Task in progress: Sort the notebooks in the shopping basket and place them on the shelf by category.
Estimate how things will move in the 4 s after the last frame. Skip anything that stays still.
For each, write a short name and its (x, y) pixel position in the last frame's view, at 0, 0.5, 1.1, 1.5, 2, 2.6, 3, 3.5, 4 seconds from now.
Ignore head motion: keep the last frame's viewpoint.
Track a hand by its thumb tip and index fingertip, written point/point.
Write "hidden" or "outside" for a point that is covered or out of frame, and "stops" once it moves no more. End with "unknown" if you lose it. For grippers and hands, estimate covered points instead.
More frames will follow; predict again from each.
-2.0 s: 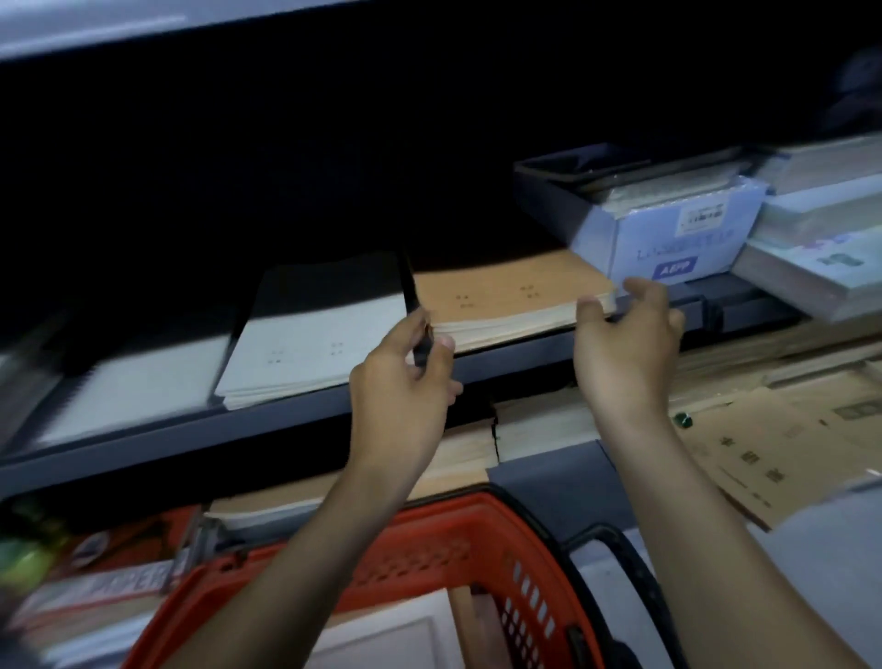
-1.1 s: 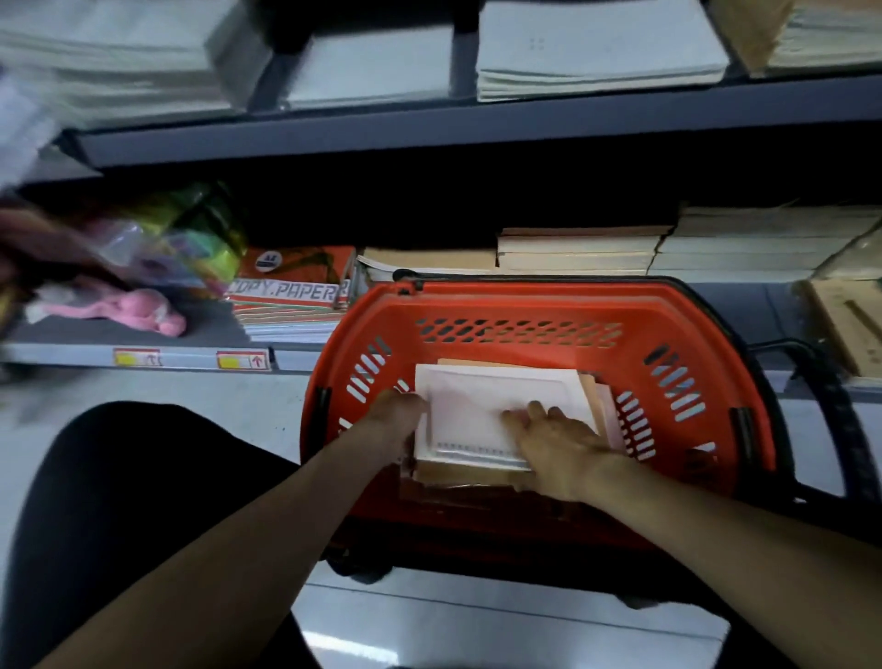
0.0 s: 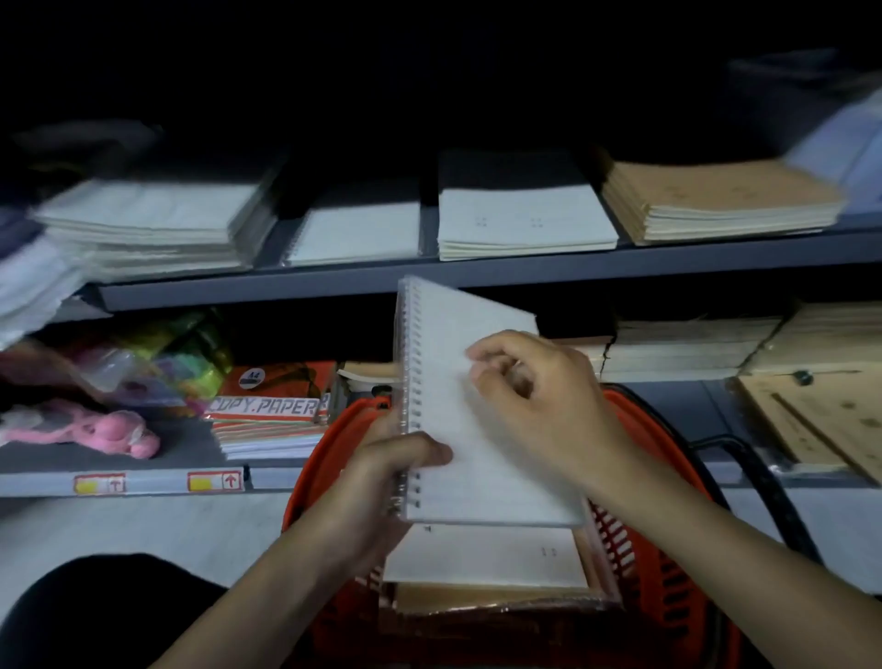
small white spiral notebook: (482, 414) (469, 240) (367, 245) (364, 237) (359, 221) (350, 223) stops
white exercise book: (482, 555) (482, 555) (482, 555) (482, 555) (482, 555) (482, 555) (482, 555) (474, 501) (454, 529)
left hand: (448, 463)/(483, 412) (406, 270)/(422, 229) (276, 247)/(277, 242) (305, 268)/(273, 218) (302, 247)/(271, 224) (299, 253)/(285, 224) (454, 477)/(451, 472) (425, 503)/(423, 503) (450, 488)/(445, 472)
right hand: (478, 366)/(469, 363) (504, 293)/(497, 265) (356, 253)/(391, 226) (368, 273)/(403, 226) (389, 246)/(404, 228) (405, 274)/(401, 250) (506, 513)/(505, 512) (518, 556)/(504, 528) (451, 526)/(443, 507)

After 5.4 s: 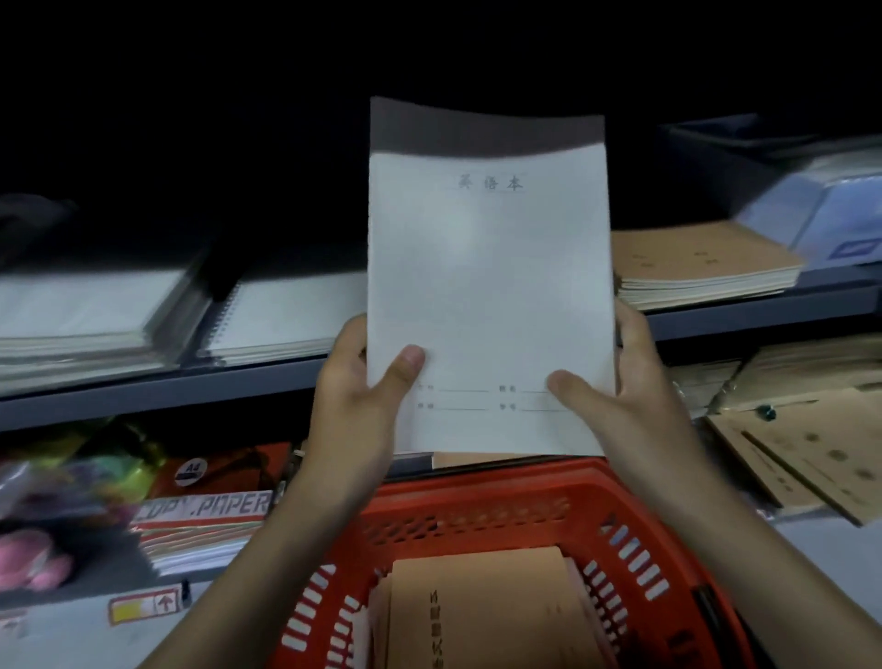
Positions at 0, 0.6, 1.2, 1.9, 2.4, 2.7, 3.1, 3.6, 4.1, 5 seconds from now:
white exercise book: (489, 283) (504, 314) (486, 283) (486, 268) (489, 286) stops
brown kraft exercise books: (485, 614) (485, 614) (485, 614) (485, 614) (485, 614) (485, 614) (494, 637) (483, 635) outside (484, 558)
left hand: (416, 347)/(409, 311) (431, 352)/(411, 303) (432, 352)/(393, 290) (421, 321)/(404, 298) (421, 381)/(419, 354) (451, 537)/(455, 520) (425, 619)/(409, 618) (402, 571)/(416, 613) (438, 639)/(440, 619) (420, 569)/(425, 536)
right hand: (551, 373)/(585, 295) (584, 387)/(581, 301) (563, 335)/(579, 290) (574, 309)/(588, 293) (570, 343)/(580, 319) (507, 485)/(502, 483) outside/(478, 649) (477, 628)/(510, 641) outside/(455, 650) (541, 542)/(532, 531)

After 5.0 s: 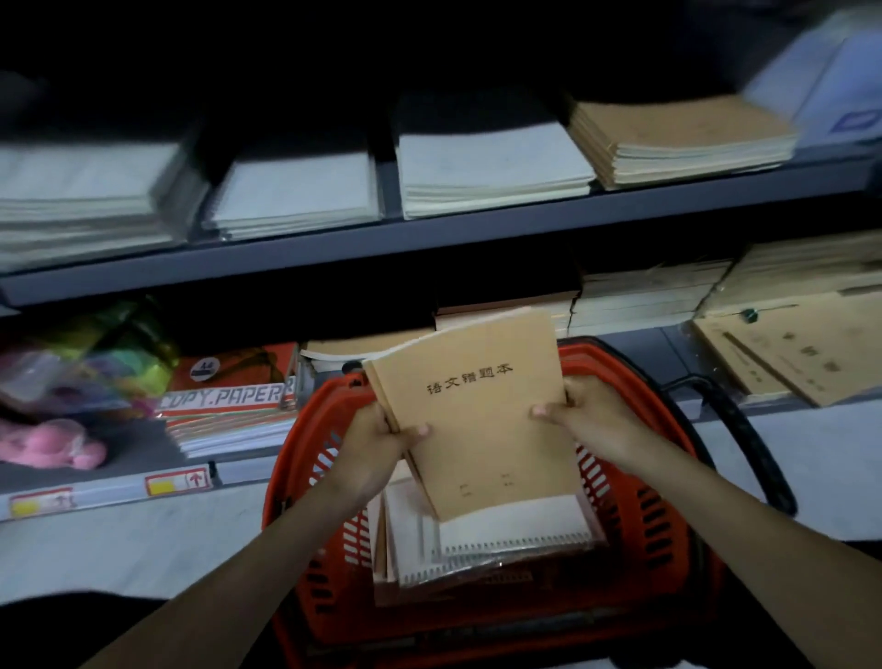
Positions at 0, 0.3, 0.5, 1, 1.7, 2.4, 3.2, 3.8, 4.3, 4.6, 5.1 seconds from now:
brown kraft exercise books: (480, 414) (513, 195) (536, 162) (660, 90) (722, 108) (676, 104) (669, 103) (669, 114) stops
left hand: (422, 427)/(426, 403) (431, 294)/(420, 256) (437, 234)/(441, 210) (566, 77)/(578, 45) (671, 167)/(658, 108) (648, 151)/(648, 118) (634, 195)/(650, 114) (632, 204)/(648, 131) (428, 234)/(390, 154) (428, 231)/(389, 173) (424, 233)/(391, 176)
right hand: (530, 406)/(523, 398) (582, 223)/(573, 209) (617, 182)/(616, 143) (721, 160)/(727, 115) (805, 144)/(856, 96) (762, 136)/(791, 112) (760, 162)/(771, 118) (792, 139)/(851, 100) (543, 209)/(559, 150) (550, 205)/(575, 149) (539, 215)/(581, 150)

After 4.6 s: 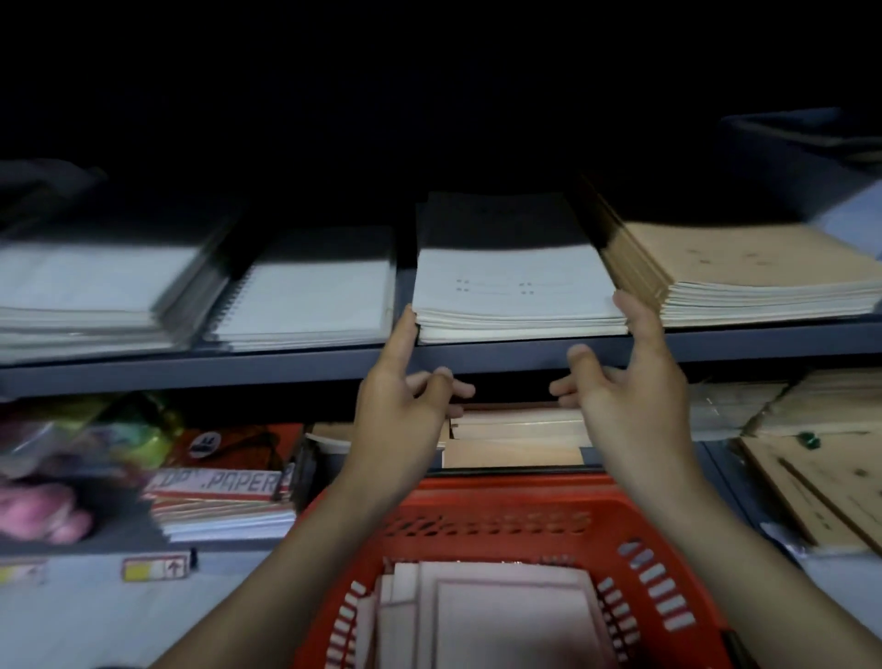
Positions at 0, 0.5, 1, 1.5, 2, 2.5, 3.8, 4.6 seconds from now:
small white spiral notebook: (513, 625) (513, 625) (513, 625) (500, 612) (452, 616) (421, 463) (302, 294) (311, 281)
left hand: (441, 362)/(405, 295) (437, 364)/(406, 300) (446, 599)/(451, 598) (428, 624)/(425, 642) outside/(505, 652) (352, 576)/(352, 499) (239, 350)/(210, 302) (250, 321)/(213, 298)
right hand: (581, 345)/(613, 287) (569, 358)/(620, 289) (471, 594)/(471, 548) (494, 661)/(482, 645) (434, 599)/(445, 560) (456, 560)/(505, 468) (334, 346)/(386, 294) (343, 338)/(384, 285)

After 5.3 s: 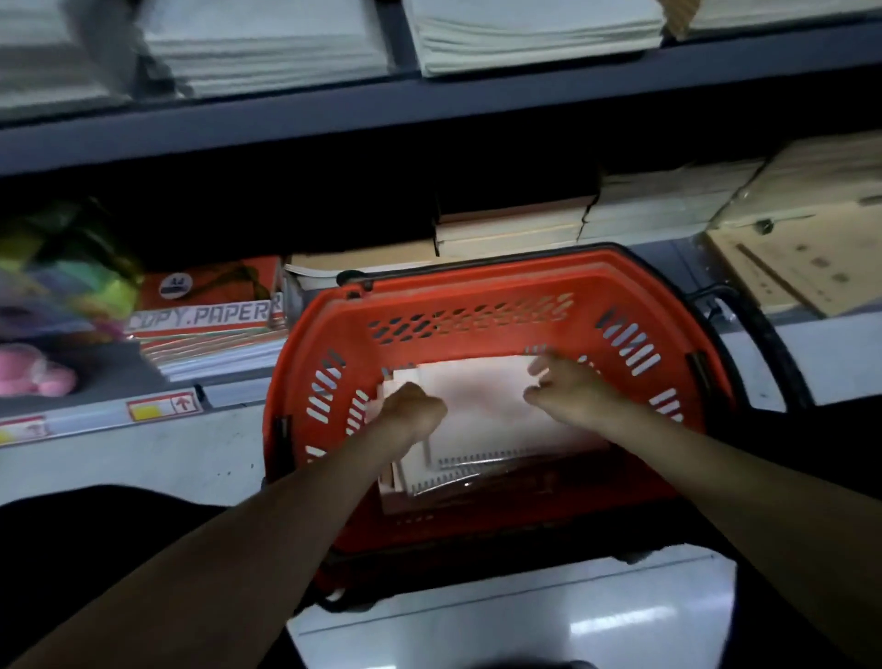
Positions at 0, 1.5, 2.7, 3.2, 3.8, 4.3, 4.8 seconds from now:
large white spiral notebook: (503, 408) (526, 330) (495, 240) (452, 362) (356, 329) stops
small white spiral notebook: (430, 473) (485, 252) (349, 139) (243, 39) outside outside outside
left hand: (440, 409)/(429, 407) (479, 297)/(481, 258) (427, 229)/(399, 194) outside/(168, 7) outside (161, 25)/outside (218, 107)/(176, 61)
right hand: (524, 393)/(528, 374) (548, 303)/(542, 268) (565, 228)/(549, 191) (579, 366)/(562, 333) (328, 82)/outside (297, 23)/(323, 8) (358, 104)/(379, 50)

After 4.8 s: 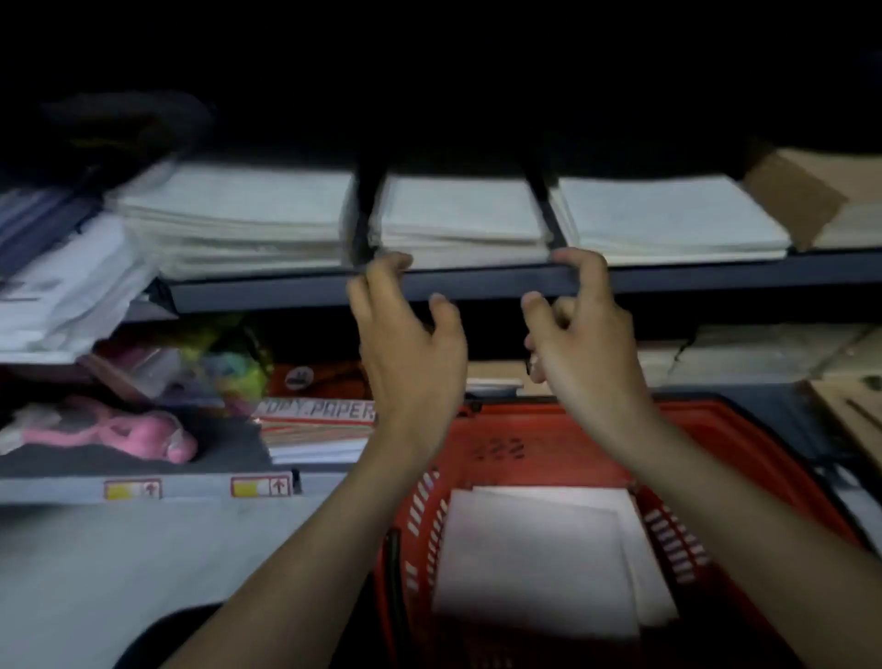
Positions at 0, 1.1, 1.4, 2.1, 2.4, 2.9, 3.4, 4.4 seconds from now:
large white spiral notebook: (535, 566) (603, 408) (607, 351) (218, 176) (200, 193) (204, 169) (217, 163) hidden
white exercise books: (637, 545) (637, 545) (637, 545) (637, 545) (637, 545) (637, 545) (637, 545) (578, 554)
left hand: (434, 292)/(414, 261) (579, 493)/(530, 425) (679, 556)/(636, 382) (116, 200)/(155, 161) (61, 187)/(89, 198) (79, 182)/(102, 161) (108, 192)/(94, 173) (496, 590)/(497, 591)
right hand: (534, 292)/(552, 254) (631, 451)/(608, 440) (540, 379)/(555, 235) (357, 202)/(355, 177) (263, 238)/(319, 195) (268, 234)/(317, 166) (269, 210)/(324, 153) (601, 629)/(570, 553)

